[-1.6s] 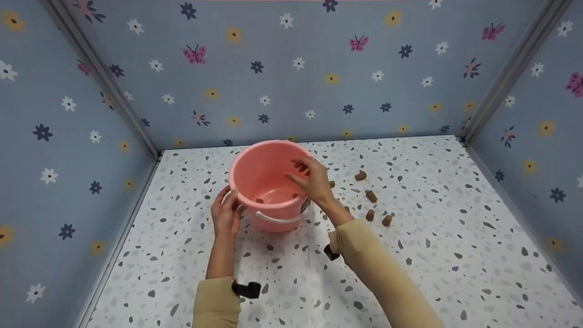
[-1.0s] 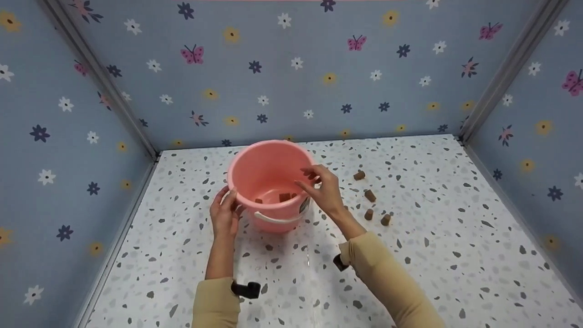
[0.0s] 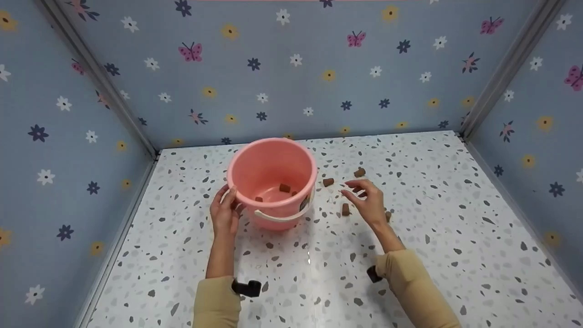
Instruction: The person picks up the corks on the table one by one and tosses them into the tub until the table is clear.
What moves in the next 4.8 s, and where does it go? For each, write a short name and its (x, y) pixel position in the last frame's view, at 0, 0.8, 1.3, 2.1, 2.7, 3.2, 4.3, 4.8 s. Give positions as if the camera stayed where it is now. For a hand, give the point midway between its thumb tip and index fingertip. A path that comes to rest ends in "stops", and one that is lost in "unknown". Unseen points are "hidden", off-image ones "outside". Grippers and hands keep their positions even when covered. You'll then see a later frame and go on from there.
brown cork: (388, 216) (388, 216) (388, 216) (387, 217) (387, 217) (386, 213) (361, 190) (341, 176)
right hand: (338, 183) (366, 191) (377, 200) (380, 210) (379, 211) (379, 207) (354, 186) (333, 174)

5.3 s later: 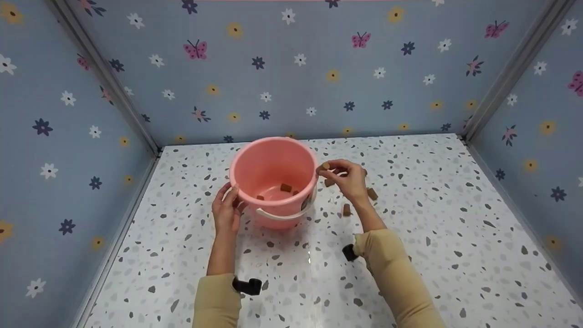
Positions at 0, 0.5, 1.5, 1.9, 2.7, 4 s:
brown cork: (325, 167) (303, 163) (267, 191) stops
right hand: (317, 165) (295, 160) (287, 153) (291, 152) (317, 157) (355, 184)

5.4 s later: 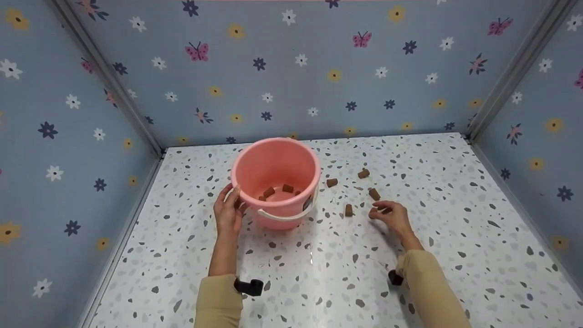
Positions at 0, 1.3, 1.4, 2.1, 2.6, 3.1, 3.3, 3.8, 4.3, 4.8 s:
brown cork: (373, 212) (370, 209) (369, 208) (355, 194) (342, 182) (330, 175) (323, 173) (305, 173) (292, 174) (287, 185)
right hand: (365, 205) (361, 201) (360, 200) (348, 186) (334, 176) (323, 167) (318, 166) (299, 166) (285, 166) (283, 163)

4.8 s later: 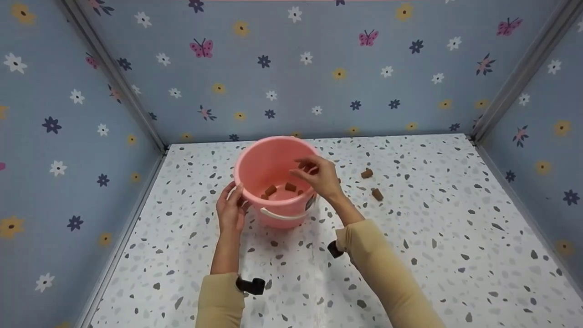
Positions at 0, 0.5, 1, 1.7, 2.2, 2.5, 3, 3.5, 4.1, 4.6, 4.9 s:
right hand: (287, 162) (296, 164) (311, 166) (335, 175) (342, 182) (343, 188) (343, 197) (344, 201) stops

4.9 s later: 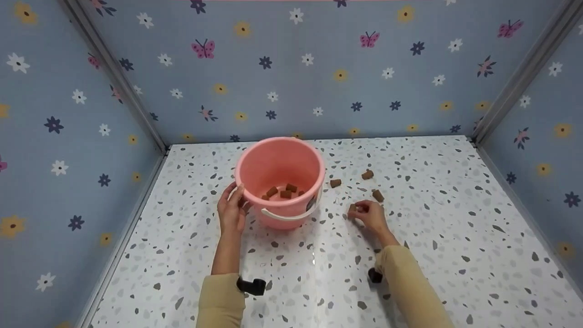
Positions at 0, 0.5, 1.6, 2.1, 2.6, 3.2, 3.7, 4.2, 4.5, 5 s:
brown cork: (353, 210) (351, 202) (334, 181) (315, 172) (292, 172) hidden hidden hidden hidden hidden
right hand: (345, 204) (343, 198) (327, 179) (308, 170) (285, 170) (275, 166) (287, 165) (309, 169) (319, 171) (339, 173)

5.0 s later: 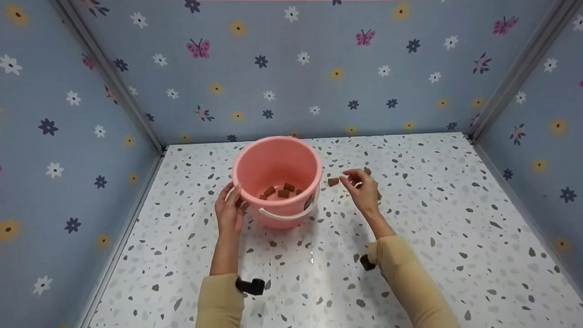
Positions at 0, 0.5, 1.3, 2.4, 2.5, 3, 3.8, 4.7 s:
brown cork: (376, 193) (376, 193) (376, 193) (375, 192) (375, 192) (374, 193) (362, 182) (336, 163)
right hand: (336, 171) (352, 176) (368, 183) (371, 193) (371, 193) (371, 193) (357, 181) (332, 163)

